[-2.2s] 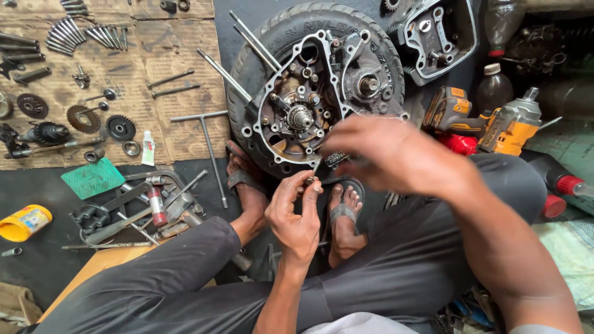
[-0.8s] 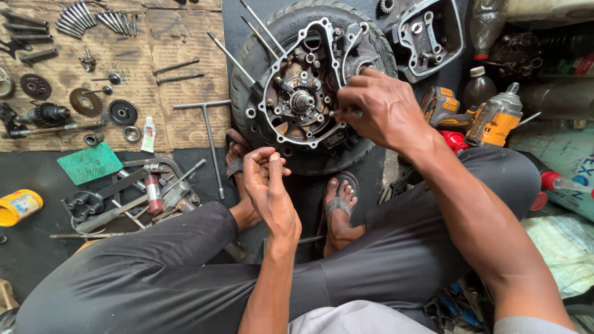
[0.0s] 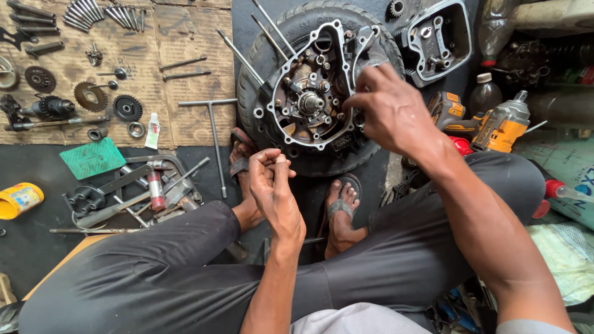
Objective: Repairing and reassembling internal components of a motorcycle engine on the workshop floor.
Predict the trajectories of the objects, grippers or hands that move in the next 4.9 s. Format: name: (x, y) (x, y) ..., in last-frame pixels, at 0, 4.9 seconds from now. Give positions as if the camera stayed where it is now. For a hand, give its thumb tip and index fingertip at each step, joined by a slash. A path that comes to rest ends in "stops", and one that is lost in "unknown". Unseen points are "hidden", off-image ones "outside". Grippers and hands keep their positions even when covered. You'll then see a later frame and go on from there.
black forked metal plate: (17, 38) outside
left hand: (283, 159)/(279, 153) outside
right hand: (374, 107)/(347, 105) (431, 127)/(428, 115)

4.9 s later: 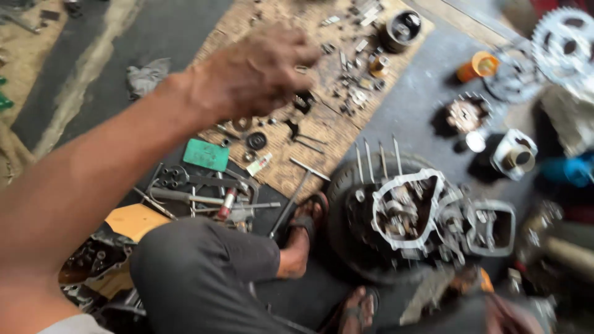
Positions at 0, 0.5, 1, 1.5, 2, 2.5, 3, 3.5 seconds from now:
black forked metal plate: (303, 100) (375, 175) (422, 223) (413, 225) (412, 229) (412, 231) (413, 234) hidden
left hand: (303, 79)/(290, 85) (460, 234)/(467, 232) (391, 251)/(384, 246) (393, 245)/(394, 236) (395, 255)/(395, 242) (395, 256)/(395, 242) (395, 251)/(393, 241) (409, 254)/(396, 240)
right hand: (469, 316)/(469, 304) (444, 244)/(433, 234) (430, 224)/(430, 218) (420, 225)/(424, 222) (421, 228)/(423, 220) (425, 225)/(428, 219) (418, 227)/(425, 218) (411, 225)/(424, 220)

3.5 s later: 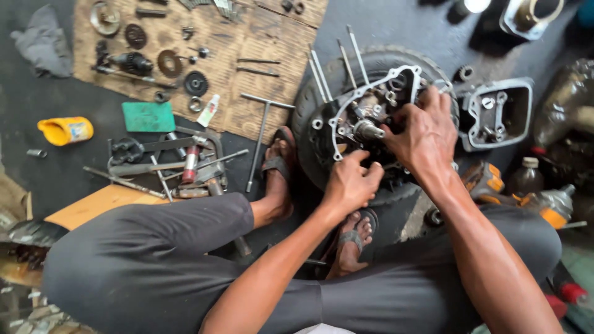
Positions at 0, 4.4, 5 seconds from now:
left hand: (379, 164)/(369, 152) (272, 55)/(276, 50) (259, 47)/(263, 44)
right hand: (381, 131)/(396, 121) (458, 318)/(501, 308) (452, 305)/(498, 293)

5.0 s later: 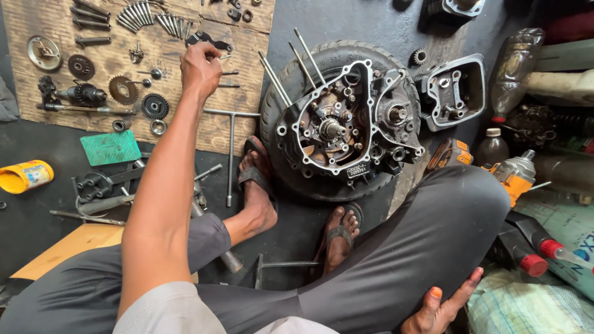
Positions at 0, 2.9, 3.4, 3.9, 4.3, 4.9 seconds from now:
T-handle socket wrench: (231, 144) (221, 113) (220, 110) (183, 103) (216, 88) (324, 39)
slim steel pin: (223, 58) (154, 76) stops
left hand: (214, 58)/(218, 54) (227, 136)/(213, 116) (222, 120)/(216, 116) (195, 112)/(193, 113) (89, 22)/(136, 16) (338, 86)/(330, 82)
right hand: (437, 288)/(478, 268) (408, 323)/(416, 315) (413, 289)/(423, 275) (496, 306)/(475, 298) (380, 217)/(421, 176) (313, 98)/(310, 93)

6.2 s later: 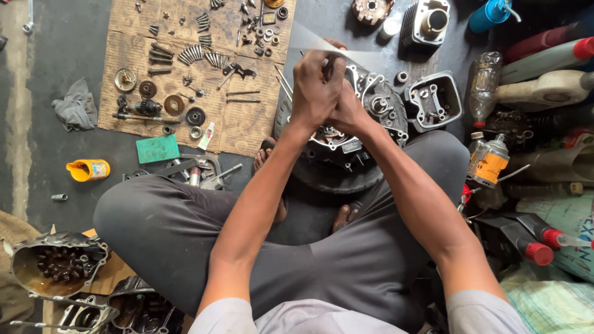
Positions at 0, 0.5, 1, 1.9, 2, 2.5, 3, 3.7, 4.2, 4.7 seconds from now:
T-handle socket wrench: (329, 54) (332, 60) (335, 66) (331, 43) (326, 44) (332, 70) (331, 38) (323, 48) (342, 18) (324, 19)
left hand: (343, 51)/(342, 54) (345, 54)/(340, 51) (349, 52)/(341, 51) (325, 51)/(331, 26) (315, 29)/(338, 37) (355, 36)/(360, 34) (358, 39)/(368, 41) (315, 14)/(317, 26) (346, 26)/(359, 13) outside
right hand: (313, 100)/(318, 83) (320, 99)/(323, 99) (317, 93)/(320, 85) (319, 84)/(321, 69) (316, 90)/(314, 82) (308, 89)/(312, 79) (418, 40)/(416, 37) unknown

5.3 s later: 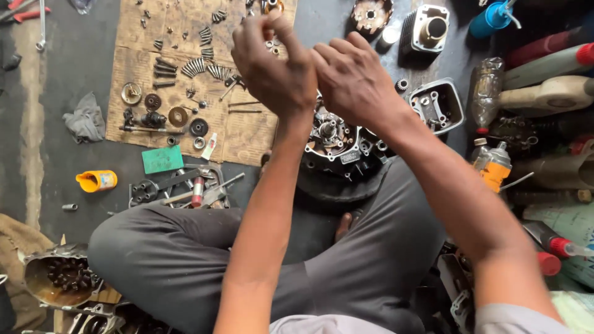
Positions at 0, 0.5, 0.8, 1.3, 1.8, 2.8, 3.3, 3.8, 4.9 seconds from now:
T-handle socket wrench: hidden hidden hidden (302, 64) (353, 44) (370, 34) (361, 23) (367, 31) (358, 29)
left hand: (265, 20)/(267, 30) (338, 6)/(294, 2) outside/(309, 12) outside (367, 72)/(365, 81) (373, 47)/(374, 49) (378, 30)/(369, 35) (380, 32)/(372, 34) (385, 27)/(374, 37)
right hand: (312, 80)/(319, 74) (321, 78)/(309, 66) (308, 92)/(294, 77) (292, 72)/(303, 80) (345, 57)/(370, 54) (385, 44)/(360, 36) outside/(415, 2) (381, 30)/(358, 22) (379, 36)/outside

